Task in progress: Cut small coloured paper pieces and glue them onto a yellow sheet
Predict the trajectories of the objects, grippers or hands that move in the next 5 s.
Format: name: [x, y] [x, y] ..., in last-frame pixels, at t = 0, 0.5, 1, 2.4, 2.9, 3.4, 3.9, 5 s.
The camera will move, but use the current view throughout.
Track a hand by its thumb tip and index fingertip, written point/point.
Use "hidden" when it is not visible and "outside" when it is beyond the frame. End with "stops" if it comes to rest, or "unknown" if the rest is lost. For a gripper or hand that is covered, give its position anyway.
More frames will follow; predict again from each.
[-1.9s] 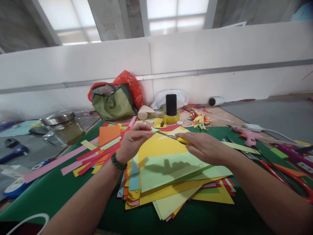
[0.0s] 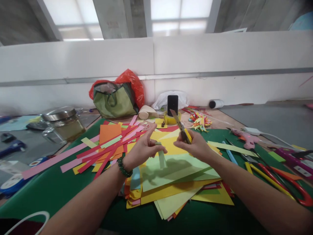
yellow utility knife: [184, 132] [185, 133] [184, 136] [176, 145] [174, 144] [174, 143] [181, 139] [180, 142]
small light green paper strip: [162, 157] [167, 152] [158, 137] [153, 134] [156, 133] [157, 133] [160, 137] [151, 134]
left hand: [166, 147]/[156, 124] [175, 150]/[176, 154] [165, 141]/[162, 144] [148, 140]/[149, 134] [146, 142]/[152, 133] [147, 145]/[153, 136] [152, 146]/[156, 144] [153, 133]/[143, 138]
right hand: [173, 143]/[180, 142] [170, 142]/[178, 142] [176, 138]/[178, 141] [171, 146]/[180, 147] [174, 148]/[175, 142] [174, 147]/[174, 140] [180, 141]/[179, 133] [183, 145]/[180, 141]

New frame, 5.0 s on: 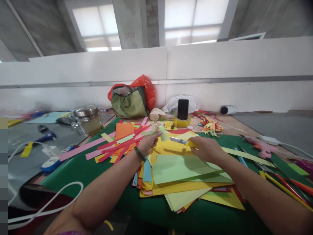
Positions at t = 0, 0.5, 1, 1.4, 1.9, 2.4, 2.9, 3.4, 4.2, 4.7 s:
yellow utility knife: [190, 144] [193, 144] [196, 145] [198, 145] [201, 137] [193, 140] [189, 143] [195, 140] hidden hidden
small light green paper strip: [162, 133] [170, 147] [164, 142] [165, 141] [162, 137] [165, 139] [166, 145] [162, 145] [159, 133] [173, 147]
left hand: [164, 132]/[155, 136] [172, 145]/[167, 144] [167, 132]/[168, 142] [167, 136]/[170, 142] [162, 133]/[166, 137] [168, 135]/[169, 141] [175, 140]/[173, 146] [173, 140]/[171, 145] [163, 137]/[160, 142] [174, 147]/[174, 148]
right hand: [192, 147]/[189, 142] [178, 138]/[177, 138] [167, 132]/[170, 133] [179, 135]/[182, 134] [191, 138]/[188, 136] [191, 142]/[186, 137] [185, 144]/[181, 137] [192, 140]/[190, 137] [176, 136]/[179, 135] [178, 144]/[175, 136]

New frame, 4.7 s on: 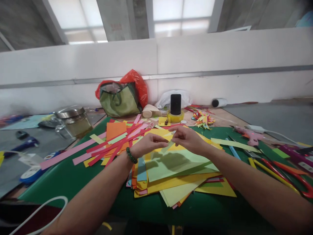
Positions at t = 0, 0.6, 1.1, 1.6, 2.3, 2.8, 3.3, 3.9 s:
small light green paper strip: [167, 144] [167, 141] [169, 139] [170, 139] [162, 132] [151, 124] [152, 124] hidden
light green paper sheet: [179, 193] [179, 193] [179, 193] [179, 193] [179, 193] [179, 193] [179, 195] [167, 184]
left hand: [168, 144]/[168, 144] [171, 140]/[167, 144] [170, 143]/[169, 149] [171, 144]/[170, 151] [166, 133]/[160, 134] [153, 124]/[148, 125] [154, 125]/[149, 126] [153, 137]/[152, 137]
right hand: [172, 140]/[168, 133] [169, 141]/[169, 145] [169, 140]/[173, 140] [171, 141]/[172, 135] [171, 140]/[172, 138] [180, 163]/[179, 153] [191, 202]/[163, 167] [175, 200]/[156, 169]

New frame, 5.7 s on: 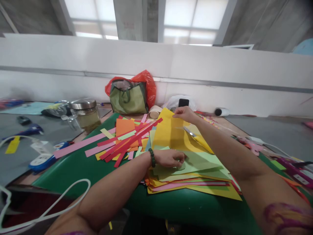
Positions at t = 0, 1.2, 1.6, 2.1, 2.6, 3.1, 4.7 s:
yellow utility knife: [200, 140] hidden hidden [239, 129] [198, 151] [195, 143] [195, 143]
small light green paper strip: [180, 162] hidden [174, 131] [171, 127] [167, 124] [185, 143] [188, 155]
yellow paper sheet: [175, 133] [198, 138] [179, 160] [190, 162] stops
left hand: [181, 167]/[182, 167] [150, 124]/[150, 124] [175, 133]/[170, 134] unknown
right hand: [173, 116]/[175, 116] [205, 139]/[201, 134] [206, 148]/[200, 145] [238, 136]/[239, 137] [203, 150]/[200, 144] [186, 144]/[184, 137] [189, 155]/[184, 149]

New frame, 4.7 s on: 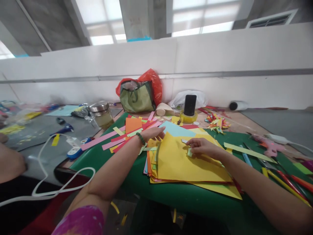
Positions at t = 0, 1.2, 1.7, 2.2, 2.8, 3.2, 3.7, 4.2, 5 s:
small light green paper strip: [190, 152] [191, 152] [190, 152] [190, 152] [189, 149] [186, 145] [186, 143] [187, 148] [188, 151]
left hand: [168, 126]/[165, 136] [151, 132]/[153, 136] [147, 144]/[146, 145] [146, 146]/[143, 146] [134, 129]/[131, 132] [183, 143]/[179, 141] [191, 146]/[184, 150] [191, 149]/[183, 152] [191, 147]/[188, 154]
right hand: [190, 152]/[186, 146] [189, 149]/[187, 146] [188, 150]/[187, 146] [189, 150]/[187, 147] [189, 149]/[187, 144] [188, 143]/[186, 137] [188, 142]/[186, 137] [216, 152]/[212, 151] [192, 150]/[191, 147]

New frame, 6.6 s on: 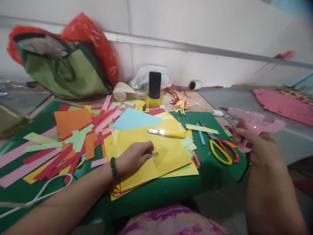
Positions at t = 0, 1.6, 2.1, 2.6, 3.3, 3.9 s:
pink hot glue gun: [253, 123] [178, 152] [178, 152] [178, 151] [180, 152] [215, 115]
left hand: [150, 154]/[151, 155] [153, 157]/[150, 163] [153, 158]/[150, 163] [153, 158]/[149, 163] [153, 158]/[149, 163] [150, 157]/[149, 156]
right hand: [232, 128]/[238, 134] [172, 159]/[165, 155] [173, 159]/[165, 156] [173, 157]/[165, 155] [174, 160]/[165, 157] [203, 116]/[204, 122]

